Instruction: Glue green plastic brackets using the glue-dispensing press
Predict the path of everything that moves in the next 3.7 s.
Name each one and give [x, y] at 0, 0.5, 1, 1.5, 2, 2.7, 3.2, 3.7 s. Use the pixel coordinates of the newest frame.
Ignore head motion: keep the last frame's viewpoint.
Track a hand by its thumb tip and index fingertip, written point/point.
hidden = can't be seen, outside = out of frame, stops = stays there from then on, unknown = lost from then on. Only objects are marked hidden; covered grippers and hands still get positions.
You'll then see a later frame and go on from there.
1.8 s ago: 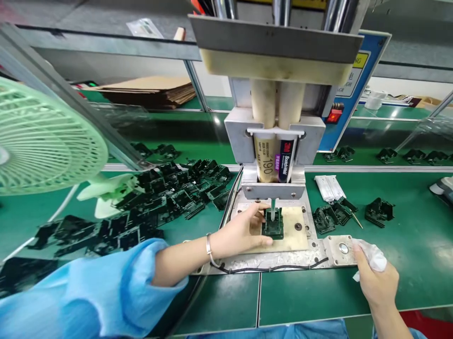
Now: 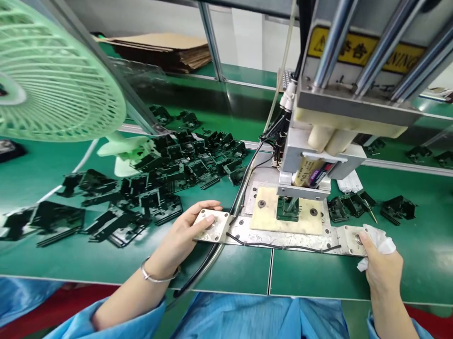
white wiping cloth: [379, 243] [379, 243] [379, 243] [380, 244] [380, 243] [377, 244] [377, 244] [392, 284]
green plastic bracket: [287, 208] [287, 208] [287, 208] [287, 208] [287, 208] [287, 208] [288, 204] [288, 265]
left hand: [217, 214]/[218, 205] [219, 214]/[218, 205] [220, 215]/[218, 206] [220, 215]/[217, 206] [221, 214]/[218, 206] [223, 213]/[219, 201] [294, 217]/[288, 195] [295, 295]/[294, 248]
right hand: [357, 233]/[363, 236] [358, 232]/[364, 234] [358, 232]/[362, 233] [358, 232]/[364, 232] [359, 231]/[364, 231] [356, 232]/[361, 233] [356, 232]/[360, 235] [362, 267]/[368, 270]

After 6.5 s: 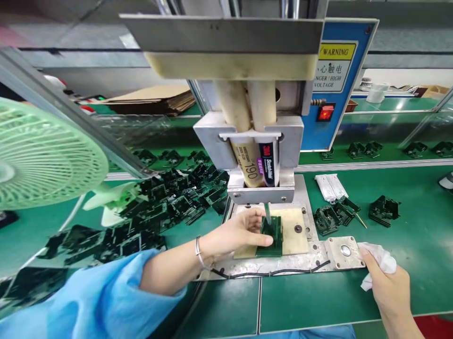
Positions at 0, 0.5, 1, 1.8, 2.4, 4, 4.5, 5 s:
white wiping cloth: [379, 260] [367, 250] [368, 251] [369, 252] stops
left hand: [275, 243]/[272, 223] [217, 237]/[214, 217] [196, 247]/[204, 243] stops
right hand: [358, 250]/[360, 255] [347, 241]/[352, 249] unknown

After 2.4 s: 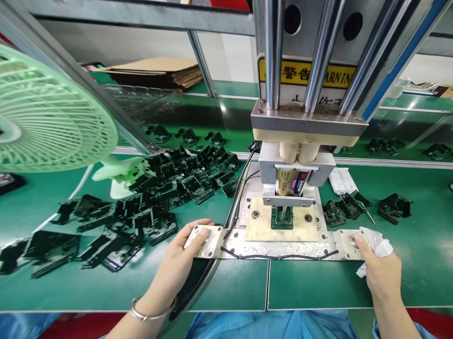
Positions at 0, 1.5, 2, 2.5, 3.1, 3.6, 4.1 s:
white wiping cloth: [376, 246] [377, 247] [378, 247] [377, 247] [362, 280] outside [387, 322]
green plastic bracket: [282, 218] [282, 218] [282, 218] [282, 218] [261, 287] outside [284, 337]

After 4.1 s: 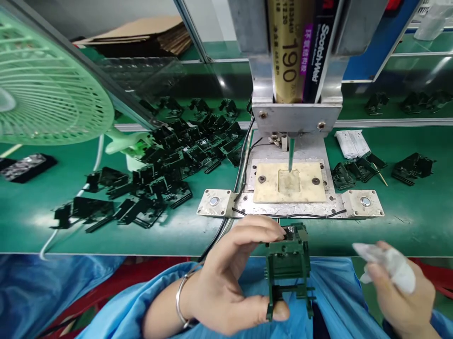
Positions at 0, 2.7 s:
white wiping cloth: [388, 264] [386, 211]
right hand: [372, 262]/[373, 261] [371, 201]/[365, 205]

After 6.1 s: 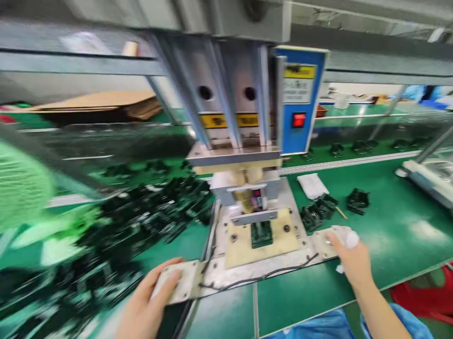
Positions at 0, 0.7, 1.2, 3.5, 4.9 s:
white wiping cloth: [347, 239] [350, 240] [351, 240] [367, 306] hidden
green plastic bracket: [261, 234] [261, 234] [261, 234] outside hidden
left hand: [180, 263]/[183, 265] [181, 268]/[180, 264] [179, 268]/[179, 266] outside/[249, 313] unknown
right hand: [330, 233]/[330, 231] [330, 234]/[335, 233] [330, 234]/[338, 234] [349, 298]/[352, 304] unknown

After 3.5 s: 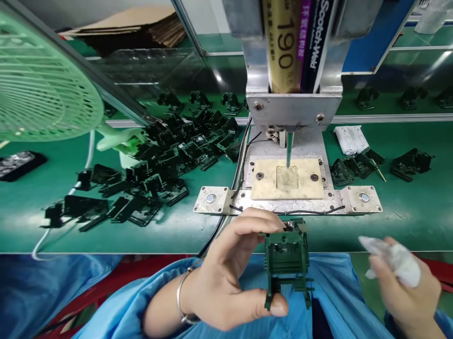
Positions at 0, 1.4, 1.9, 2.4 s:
white wiping cloth: [394, 259] hidden hidden [384, 209]

